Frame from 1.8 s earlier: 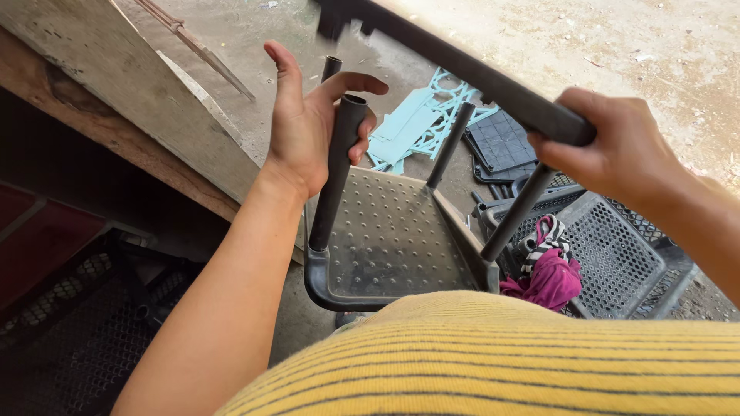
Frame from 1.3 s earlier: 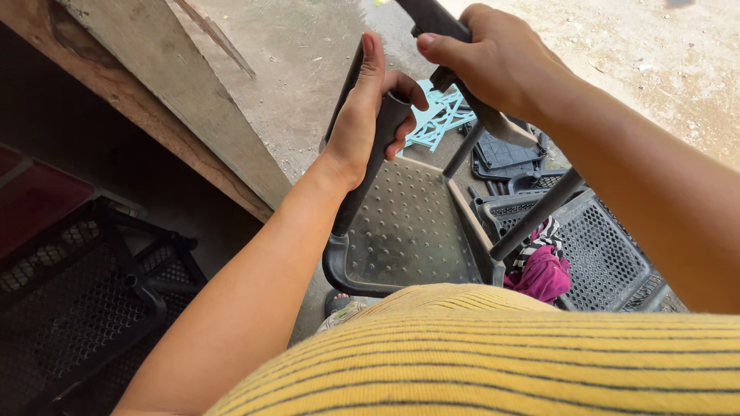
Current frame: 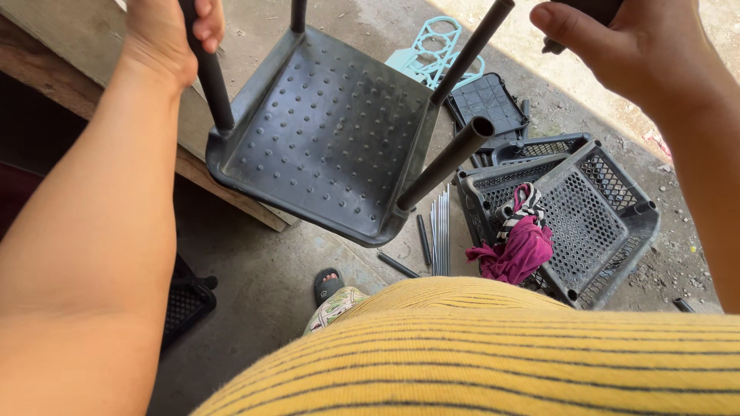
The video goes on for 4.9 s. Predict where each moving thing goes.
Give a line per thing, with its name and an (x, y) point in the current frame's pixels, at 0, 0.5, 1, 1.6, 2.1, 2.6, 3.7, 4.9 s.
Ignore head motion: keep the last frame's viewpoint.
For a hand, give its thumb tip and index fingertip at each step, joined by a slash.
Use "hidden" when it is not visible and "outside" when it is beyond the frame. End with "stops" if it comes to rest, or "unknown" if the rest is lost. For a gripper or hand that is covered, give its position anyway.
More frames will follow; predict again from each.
black plastic shelf tray with four posts: (327, 133) (341, 108) (384, 147) (417, 214) (413, 228) (413, 223) (382, 230) (405, 237)
black dimpled plastic shelf tray: (584, 14) (560, 16) (513, 49) (464, 83) (450, 116) (421, 94) (463, 89) (449, 115)
left hand: outside/(193, 7) outside/(243, 9) (334, 9)/(368, 47) (404, 108)/(416, 135) (416, 118)/(420, 159) (392, 108)/(397, 139) (418, 156)/(423, 141) (408, 107)/(434, 154)
right hand: (549, 19)/(559, 6) outside unknown

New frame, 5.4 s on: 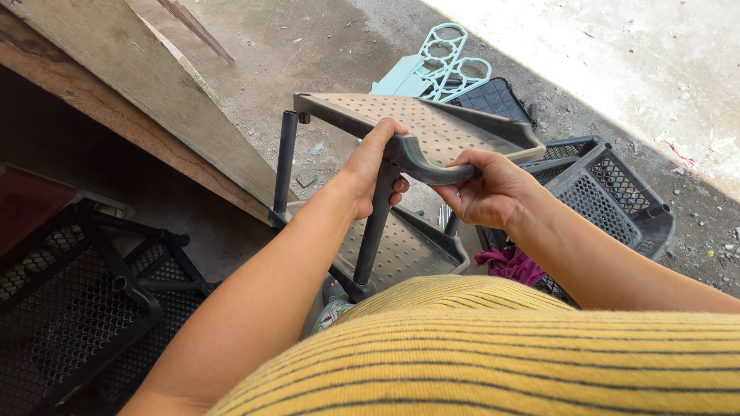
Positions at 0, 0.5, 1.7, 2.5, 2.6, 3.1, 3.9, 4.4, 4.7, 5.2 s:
black plastic shelf tray with four posts: (387, 248) (388, 247) (320, 220) (341, 209) (351, 209) (364, 223) (362, 224) (367, 221) (368, 223) (361, 223)
black dimpled plastic shelf tray: (419, 129) (419, 135) (397, 117) (392, 97) (398, 94) (411, 106) (420, 104) (425, 110) (425, 111) (423, 119)
left hand: (403, 126)/(405, 156) (402, 129)/(406, 155) (418, 164)/(419, 171) (345, 66)/(344, 105) (375, 83)/(368, 117) (438, 154)/(414, 134) (436, 160)/(413, 163) (442, 160)/(424, 162) (439, 164)/(421, 160) (446, 152)/(420, 170)
right hand: (451, 163)/(442, 161) (459, 157)/(434, 200) (424, 153)/(402, 113) (439, 164)/(431, 125) (426, 155)/(425, 117) (435, 153)/(423, 108) (445, 152)/(434, 106) (453, 161)/(438, 107) (453, 167)/(438, 110) (453, 176)/(440, 122)

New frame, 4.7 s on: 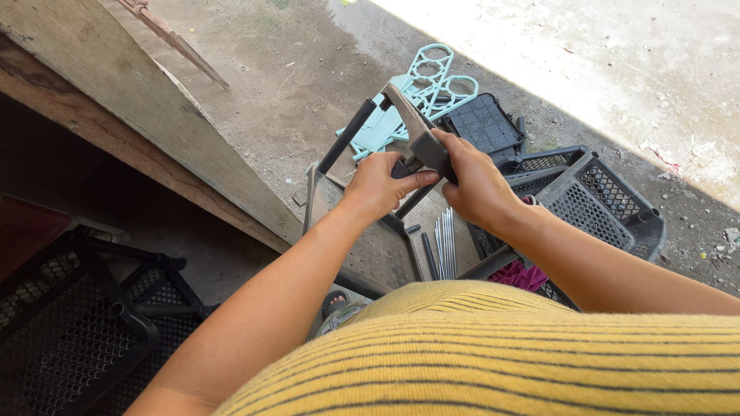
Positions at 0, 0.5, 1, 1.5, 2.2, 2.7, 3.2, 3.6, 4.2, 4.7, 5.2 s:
black plastic shelf tray with four posts: (370, 240) (363, 241) (353, 238) (357, 236) (361, 224) (361, 241) (336, 237) (339, 228) (376, 225) (374, 225) (372, 230)
black dimpled plastic shelf tray: (421, 131) (419, 138) (418, 145) (424, 147) (479, 198) (453, 162) (452, 159) (469, 170) (471, 158) (469, 158) (465, 157)
left hand: (437, 181)/(418, 177) (444, 169)/(418, 186) (436, 157)/(412, 183) (448, 158)/(428, 185) (517, 219)/(483, 222) (423, 170)/(416, 151) (404, 111)/(396, 88) (438, 116)/(426, 109) (449, 183)/(436, 167) (454, 181)/(441, 166) (458, 191)/(428, 180)
right hand: (450, 183)/(433, 129) (451, 192)/(435, 141) (443, 206)/(429, 163) (450, 212)/(438, 161) (450, 173)/(461, 146) (456, 192)/(460, 134) (466, 214)/(470, 155) (466, 190)/(483, 131) (471, 199)/(484, 139) (473, 201)/(482, 138) (467, 207)/(476, 143)

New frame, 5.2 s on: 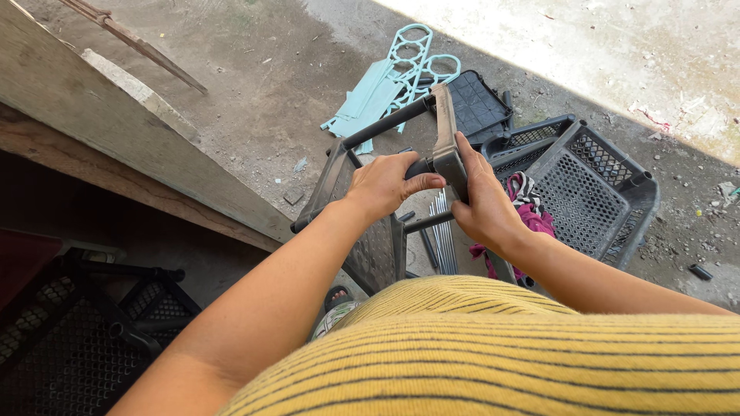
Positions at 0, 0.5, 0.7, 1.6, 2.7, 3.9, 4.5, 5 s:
black plastic shelf tray with four posts: (364, 237) (354, 227) (353, 220) (356, 217) (353, 222) stops
black dimpled plastic shelf tray: (451, 148) (446, 151) (444, 147) (449, 151) (452, 156) (461, 164) (460, 165) (454, 174)
left hand: (447, 186)/(416, 175) (459, 161)/(425, 189) (453, 166)/(426, 194) (448, 183)/(425, 206) (424, 130)/(402, 87) (424, 123)/(424, 103) (425, 121)/(411, 106) (417, 123)/(396, 125)
right hand: (460, 200)/(460, 131) (454, 206)/(456, 146) (452, 214)/(456, 151) (449, 232)/(447, 158) (446, 178)/(459, 108) (444, 160)/(459, 125) (441, 162)/(454, 125) (435, 172)/(455, 128)

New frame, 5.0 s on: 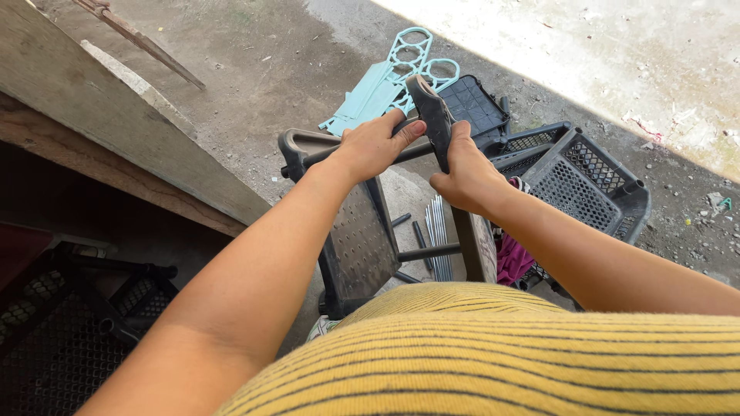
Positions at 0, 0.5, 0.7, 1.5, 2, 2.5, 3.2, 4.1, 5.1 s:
black plastic shelf tray with four posts: (350, 225) (353, 229) (355, 229) (397, 190) (403, 211) (385, 219) (381, 256) (379, 244) (369, 100)
black dimpled plastic shelf tray: (457, 179) (451, 177) (453, 176) (412, 90) (376, 96) (379, 93) (373, 142) (369, 144) (393, 197)
left hand: (422, 127)/(400, 128) (446, 124)/(407, 130) (441, 122)/(408, 117) (341, 128)/(339, 115) (367, 147)/(374, 141) (231, 62)/(268, 90) (280, 139)/(288, 147) (304, 157)/(298, 165) (269, 127)/(281, 124)
right hand: (438, 176)/(459, 133) (429, 187)/(451, 148) (431, 188)/(449, 152) (440, 151)/(421, 133) (412, 116)/(402, 126) (472, 62)/(452, 84) (447, 109)/(440, 127) (453, 155)/(444, 161) (524, 73)/(495, 79)

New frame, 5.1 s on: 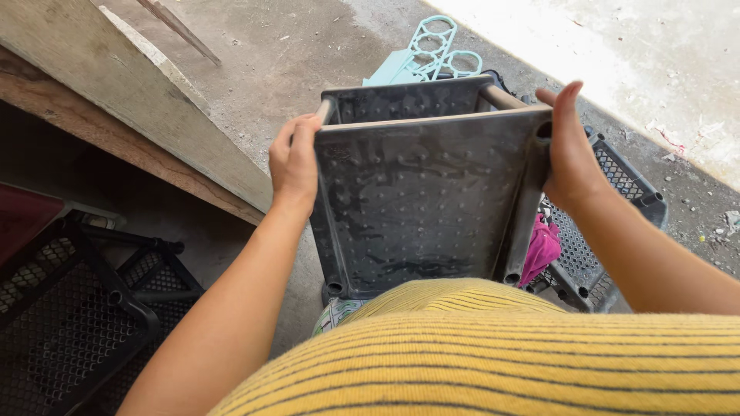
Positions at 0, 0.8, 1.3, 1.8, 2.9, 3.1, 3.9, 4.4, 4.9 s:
black plastic shelf tray with four posts: (410, 104) (394, 109) (335, 115) (410, 224) (414, 204) (406, 199) (408, 181) (373, 112) (348, 82)
black dimpled plastic shelf tray: (422, 202) (423, 208) (429, 159) (411, 121) (419, 97) (414, 99) (401, 74) (384, 27) (337, 9)
left hand: (310, 120)/(320, 118) (326, 183)/(320, 160) (368, 192)/(366, 189) (336, 131)/(353, 142) (317, 82)/(325, 105) (314, 112)/(282, 112) (343, 123)/(336, 107) (310, 41)/(307, 26) (285, 25)/(282, 21)
right hand: (573, 92)/(537, 97) (509, 116)/(487, 109) (399, 104)/(414, 38) (467, 154)/(467, 118) (534, 120)/(536, 124) (499, 140)/(501, 141) (443, 116)/(439, 119) (479, 65)/(478, 65) (422, 31)/(423, 34)

